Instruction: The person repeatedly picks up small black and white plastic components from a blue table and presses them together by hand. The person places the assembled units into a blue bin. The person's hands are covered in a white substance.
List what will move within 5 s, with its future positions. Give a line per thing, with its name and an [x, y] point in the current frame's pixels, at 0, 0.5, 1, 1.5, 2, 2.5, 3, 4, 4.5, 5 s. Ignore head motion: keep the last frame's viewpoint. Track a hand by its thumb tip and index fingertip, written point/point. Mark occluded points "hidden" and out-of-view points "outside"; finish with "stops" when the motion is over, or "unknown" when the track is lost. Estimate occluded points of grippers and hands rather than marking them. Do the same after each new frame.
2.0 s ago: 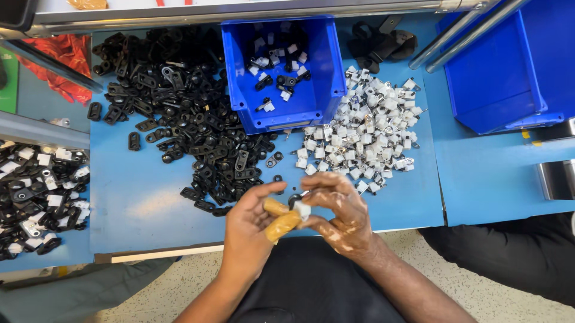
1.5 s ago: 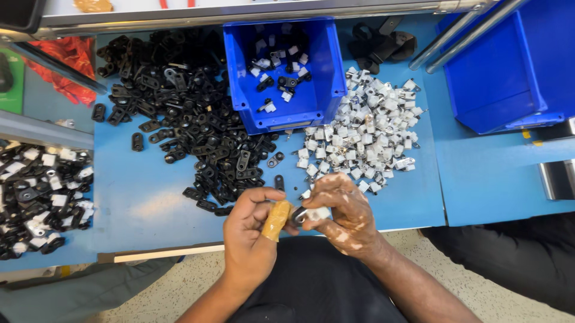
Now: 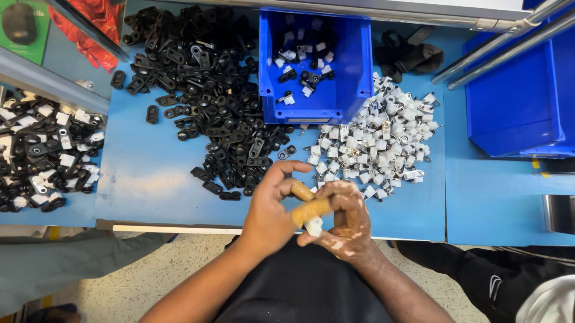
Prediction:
white plastic clip: [314, 226] [295, 67] hidden hidden hidden hidden hidden hidden hidden hidden
black plastic link: hidden hidden [280, 188] [306, 200] [297, 199] [307, 205] [307, 185] [305, 210] [312, 208] [306, 200]
white plastic clip: hidden [312, 192] [314, 222] [319, 188] [314, 198] [314, 191] [315, 194] [313, 215] [309, 222] [311, 212]
left hand: [316, 198]/[308, 174] [292, 184]/[296, 176] [278, 178]/[287, 174] [296, 191]/[307, 184] [299, 190]/[305, 194] [301, 200]/[303, 183] [305, 195]/[302, 175] [309, 192]/[301, 168] [303, 201]/[301, 186] [284, 198]/[287, 183]
right hand: [300, 240]/[328, 203] [321, 183]/[332, 156] [318, 225]/[309, 213] [317, 197]/[321, 181] [321, 202]/[318, 193] [317, 201]/[315, 185] [308, 202]/[317, 184] [303, 226]/[309, 198] [291, 238]/[317, 212] [293, 227]/[312, 201]

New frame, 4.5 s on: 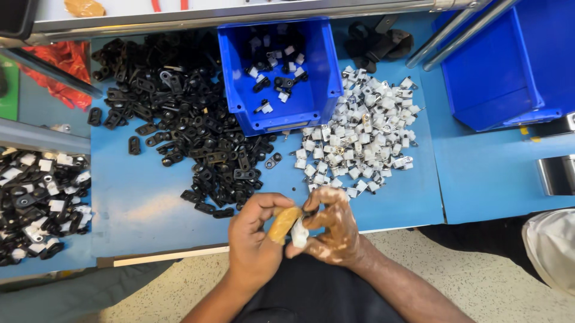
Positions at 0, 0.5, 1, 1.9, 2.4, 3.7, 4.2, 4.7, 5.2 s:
black plastic link: [273, 161] [273, 161] [277, 173] [284, 201] [302, 208] [290, 199] [296, 222] [285, 197] [279, 219]
white plastic clip: hidden hidden hidden [300, 199] [305, 199] [300, 196] [300, 211] [295, 200] [292, 209]
left hand: [292, 213]/[287, 198] [273, 213]/[274, 197] [279, 162]/[274, 159] [280, 197]/[292, 200] [291, 217]/[290, 200] [286, 207]/[287, 188] [290, 214]/[292, 200] [283, 206]/[281, 182] [277, 210]/[269, 197]
right hand: [286, 251]/[307, 222] [286, 241]/[300, 212] [301, 167]/[302, 156] [302, 203]/[299, 192] [308, 206]/[301, 189] [302, 206]/[302, 188] [312, 211]/[300, 199] [297, 211]/[298, 189] [289, 219]/[295, 202]

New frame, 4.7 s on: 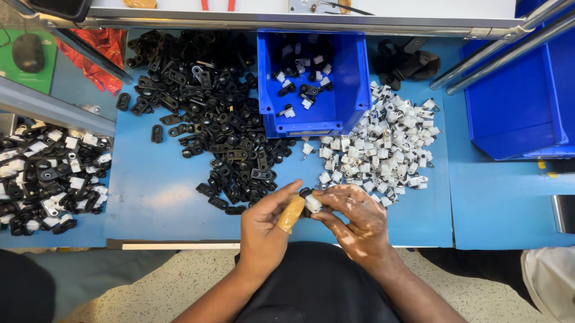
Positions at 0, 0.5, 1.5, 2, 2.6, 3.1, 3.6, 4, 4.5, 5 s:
black plastic link: [305, 199] [299, 220] [335, 206] [319, 216] [320, 229] hidden hidden hidden hidden hidden
white plastic clip: [313, 204] [310, 211] [359, 208] [330, 228] [319, 243] [316, 231] hidden hidden hidden hidden
black plastic link: hidden hidden hidden hidden hidden hidden [292, 190] [297, 174] [325, 212] [315, 218]
white plastic clip: hidden hidden hidden hidden hidden hidden hidden [337, 178] [338, 204] [335, 211]
left hand: [300, 208]/[300, 184] [295, 211]/[288, 197] [322, 211]/[314, 197] [304, 213]/[307, 194] [306, 218]/[307, 200] [270, 198]/[277, 177] [282, 187]/[279, 183] [294, 183]/[290, 166] [321, 215]/[329, 197] [310, 210]/[319, 204]
right hand: [313, 215]/[317, 193] [305, 221]/[314, 205] [340, 212]/[346, 200] [318, 241]/[333, 218] [296, 258]/[326, 232] [310, 242]/[312, 218] [318, 188]/[324, 172] [331, 192]/[334, 174] [337, 209]/[342, 193] [337, 216]/[344, 204]

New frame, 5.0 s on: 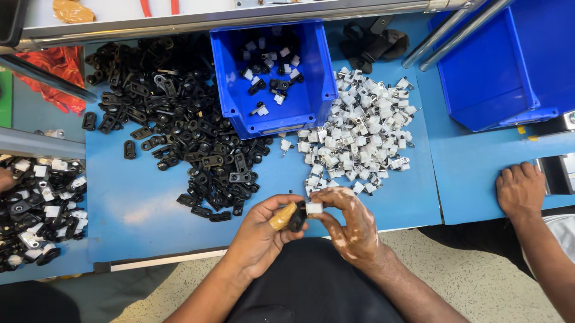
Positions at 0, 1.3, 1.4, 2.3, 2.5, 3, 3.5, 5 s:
black plastic link: [297, 216] [305, 220] [303, 215] [306, 199] [303, 211] [301, 199] [304, 211] hidden
white plastic clip: [314, 208] [310, 214] [310, 211] [316, 205] [324, 215] [323, 207] [304, 227] hidden
left hand: [290, 210]/[300, 201] [295, 227]/[294, 203] [297, 225]/[297, 203] [300, 217]/[288, 195] [297, 222]/[286, 197] [289, 207]/[281, 194] [292, 209]/[293, 188] [266, 154]/[269, 141]
right hand: [317, 212]/[321, 200] [310, 220]/[309, 203] [307, 223]/[308, 203] [310, 219]/[318, 196] [306, 222]/[310, 207] [298, 209]/[308, 201] [301, 242]/[309, 215] [288, 162]/[292, 143]

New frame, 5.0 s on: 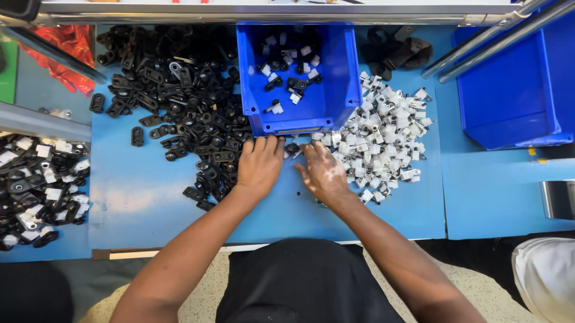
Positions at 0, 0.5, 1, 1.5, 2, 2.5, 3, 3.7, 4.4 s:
black plastic link: hidden hidden hidden hidden [315, 207] [314, 223] [319, 232] [314, 228] [317, 213]
white plastic clip: hidden hidden hidden [340, 206] [331, 214] [334, 216] [324, 230] [326, 229] [321, 222]
left hand: [277, 154]/[281, 140] [273, 158]/[276, 151] [275, 160]/[279, 155] [286, 181]/[278, 171] [311, 213]/[308, 202] [310, 215]/[318, 208] [312, 233]/[311, 220] [310, 243]/[308, 220] [318, 221]/[310, 204]
right hand: [298, 163]/[304, 144] [312, 169]/[299, 156] [312, 176]/[297, 157] [345, 215]/[348, 208] [332, 217]/[334, 205] [335, 226]/[339, 207] [335, 235]/[330, 224] [324, 242]/[331, 221] [317, 235]/[329, 217]

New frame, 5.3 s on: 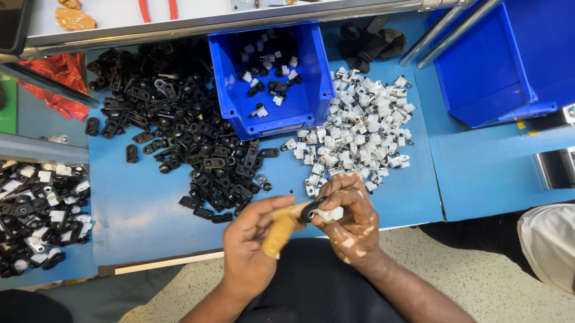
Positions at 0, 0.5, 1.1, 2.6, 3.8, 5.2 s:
black plastic link: [311, 210] [301, 200] [323, 218] hidden hidden hidden
white plastic clip: [331, 214] [310, 221] [319, 235] hidden hidden hidden
white plastic clip: [290, 144] [290, 144] [290, 144] hidden [310, 201] [318, 215]
left hand: [296, 228]/[291, 199] [308, 207]/[296, 184] [307, 229]/[306, 206] [274, 172]/[272, 159] [287, 198]/[296, 204] [295, 220]/[291, 201]
right hand: [314, 222]/[324, 210] [303, 233]/[314, 210] [304, 257]/[331, 222] [296, 153]/[288, 138] [310, 207]/[312, 193] [307, 235]/[312, 210]

